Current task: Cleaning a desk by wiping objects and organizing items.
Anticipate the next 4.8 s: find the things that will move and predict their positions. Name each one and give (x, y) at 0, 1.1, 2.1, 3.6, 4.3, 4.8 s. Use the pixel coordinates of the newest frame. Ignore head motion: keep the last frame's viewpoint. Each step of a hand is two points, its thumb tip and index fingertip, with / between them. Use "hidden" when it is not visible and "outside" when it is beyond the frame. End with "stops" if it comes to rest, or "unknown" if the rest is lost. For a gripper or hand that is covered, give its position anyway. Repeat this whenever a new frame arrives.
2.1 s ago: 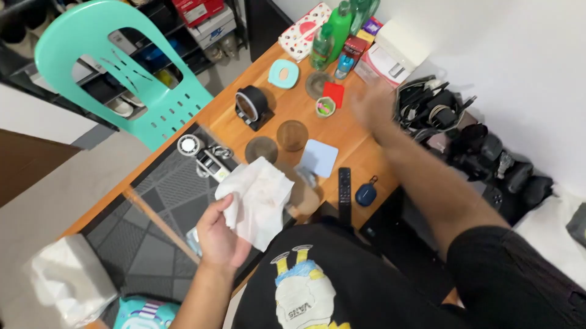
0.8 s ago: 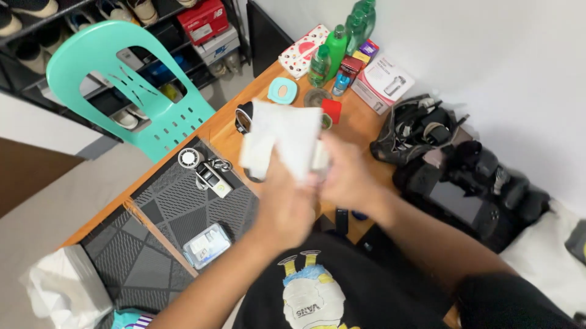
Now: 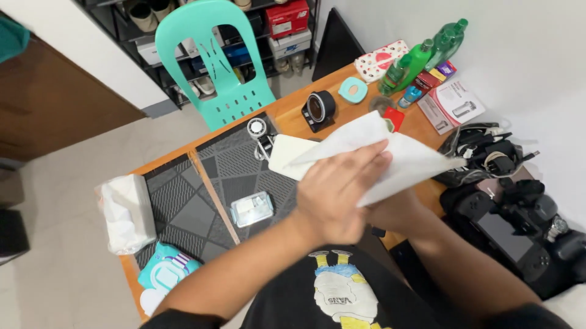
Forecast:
white wet wipe: (375, 155) (300, 77) (339, 77) (337, 192) (324, 178) (324, 177)
white rectangular case: (307, 159) (353, 141) (369, 156) (421, 111) (402, 164) (402, 164)
left hand: (368, 195)/(383, 156) (336, 136)/(350, 124) (361, 127)/(365, 102) (311, 178)/(327, 171) (316, 176)/(322, 163) (317, 174)/(319, 167)
right hand: (345, 198)/(352, 171) (372, 162)/(373, 154) (381, 157)/(350, 137) (420, 104)/(417, 98) (410, 125)/(429, 110) (439, 131)/(473, 97)

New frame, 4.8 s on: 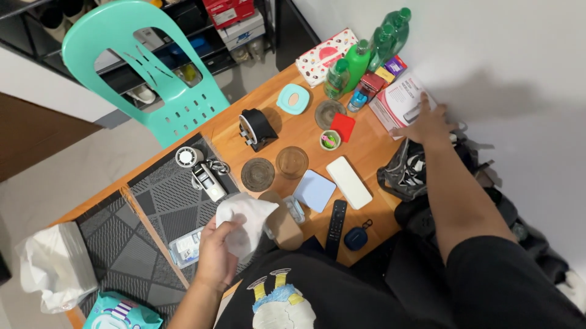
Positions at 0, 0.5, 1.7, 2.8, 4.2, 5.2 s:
white wet wipe: (245, 222) (254, 222) (184, 225) (195, 215) (160, 172) (215, 246)
white and red nebulizer box: (403, 103) (409, 106) (188, 305) (178, 318) (201, 287) (230, 241)
left hand: (235, 222)/(241, 210) (237, 218)/(243, 209) (220, 277)/(216, 225) (200, 246)/(223, 217) (171, 223)/(239, 226) (198, 286)/(186, 236)
right hand: (392, 136)/(429, 94) (403, 133)/(430, 91) (228, 315)/(219, 204) (206, 328)/(191, 239) (221, 307)/(261, 174) (264, 218)/(258, 182)

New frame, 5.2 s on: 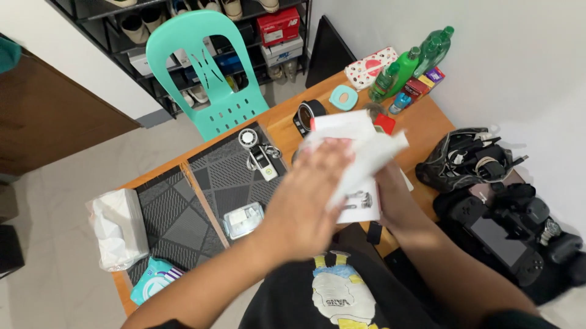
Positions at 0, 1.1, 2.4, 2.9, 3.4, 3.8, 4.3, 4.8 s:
white wet wipe: (362, 154) hidden (423, 123) (434, 97) (434, 103) (433, 117) (422, 122) (394, 139)
white and red nebulizer box: (348, 169) (360, 189) (415, 72) (375, 106) (380, 101) (377, 99) (373, 109) (419, 82)
left hand: (338, 191)/(337, 145) (320, 191)/(318, 165) (326, 158)/(312, 147) (309, 169)/(291, 165) (312, 174)/(296, 164) (313, 181)/(293, 170) (315, 188)/(291, 179) (330, 159)/(316, 148)
right hand: (371, 156)/(349, 138) (370, 180)/(354, 172) (410, 128)/(412, 121) (410, 100)/(421, 91) (415, 104)/(435, 98) (407, 124)/(432, 108) (405, 135)/(419, 124) (404, 137)/(401, 138)

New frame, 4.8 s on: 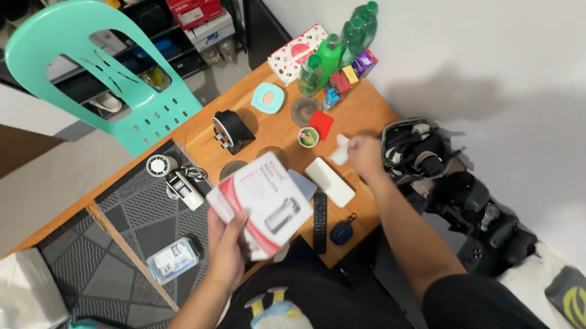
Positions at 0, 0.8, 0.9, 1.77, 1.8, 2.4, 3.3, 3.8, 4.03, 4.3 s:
white wet wipe: (342, 149) (356, 180) (357, 172) (370, 123) (371, 122) (330, 205) (405, 120) (375, 161) (361, 180) (346, 200)
white and red nebulizer box: (260, 205) (387, 130) (387, 124) (401, 103) (401, 103) (387, 109) stops
tan glasses case: hidden (282, 220) (282, 220) (282, 220) (282, 220) (282, 220) (398, 77) (410, 81) (411, 92) (411, 92)
left hand: (243, 213)/(232, 194) (349, 172)/(317, 144) (339, 177)/(313, 150) (261, 209)/(260, 196) (256, 211)/(256, 199) (252, 225)/(243, 213) (258, 216)/(258, 205) (255, 226)/(255, 216) (263, 217)/(264, 207) (264, 212)/(266, 202)
right hand: (353, 147)/(350, 147) (379, 144)/(354, 140) (384, 140)/(360, 137) (400, 118)/(388, 110) (400, 117)/(388, 109) (318, 182)/(318, 178) (396, 95)/(422, 61) (405, 97)/(424, 79) (361, 130)/(371, 118) (328, 184)/(338, 156)

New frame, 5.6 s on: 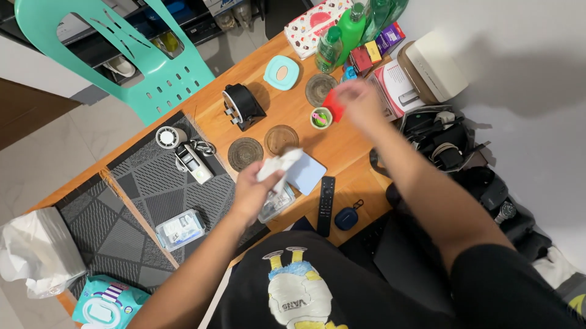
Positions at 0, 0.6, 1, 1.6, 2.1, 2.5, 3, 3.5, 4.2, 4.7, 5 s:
white wet wipe: (279, 167) (254, 199) (263, 196) (264, 204) (243, 224) (255, 172) (192, 222) (173, 305) outside outside outside
small dark red box: (360, 60) (366, 65) (374, 114) (333, 166) stops
small orange and yellow box: (373, 52) (373, 52) (373, 52) (373, 52) (376, 69) (322, 130) (186, 285) outside outside outside outside
left hand: (283, 173)/(280, 169) (252, 204)/(253, 198) (270, 199)/(264, 199) (252, 201)/(263, 206) (230, 218)/(242, 217) (272, 212)/(267, 186) (183, 249)/(200, 228) (169, 292)/(187, 279) outside outside outside
right hand: (338, 97)/(336, 92) (361, 75)/(375, 69) (371, 121)/(384, 118) (367, 92)/(374, 94) (371, 72)/(384, 70) (276, 185)/(271, 172) (220, 251)/(213, 231) (184, 288)/(186, 266) outside outside outside

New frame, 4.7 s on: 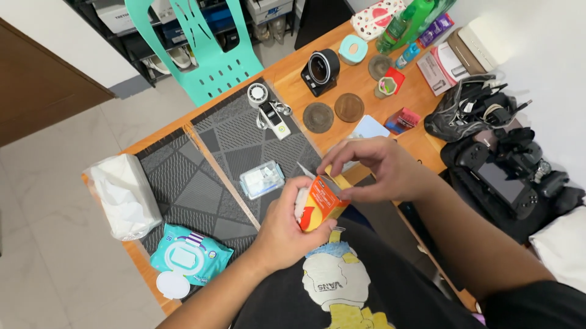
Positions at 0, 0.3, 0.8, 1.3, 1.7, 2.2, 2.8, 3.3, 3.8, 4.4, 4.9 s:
white wet wipe: (302, 196) (305, 193) (303, 190) (345, 153) (353, 149) (368, 141) (373, 136) (381, 123) (374, 129) (363, 135) (366, 132)
small dark red box: (402, 121) (402, 121) (402, 121) (402, 121) (402, 121) (402, 121) (402, 121) (412, 115) (454, 19) (446, 24) (446, 24)
small orange and yellow box: (322, 202) (324, 198) (324, 189) (378, 152) (484, 33) (470, 3) (464, 10) outside stops
left hand: (333, 224)/(316, 184) (336, 219)/(319, 181) (336, 209)/(318, 177) (377, 178)/(350, 147) (359, 138)/(358, 138) (367, 138)/(363, 127) (372, 134)/(369, 125) (378, 125)/(368, 108) (372, 131)/(358, 118) (361, 137)/(357, 132) (362, 135)/(360, 130)
right hand: (343, 201)/(337, 177) (350, 203)/(334, 178) (341, 193)/(334, 175) (372, 164)/(369, 159) (482, 50)/(486, 51) (456, 19)/(466, 9) (449, 29)/(457, 25) (422, 111)/(425, 101) (452, 25)/(467, 6) (437, 38)/(457, 29) (406, 92)/(415, 82)

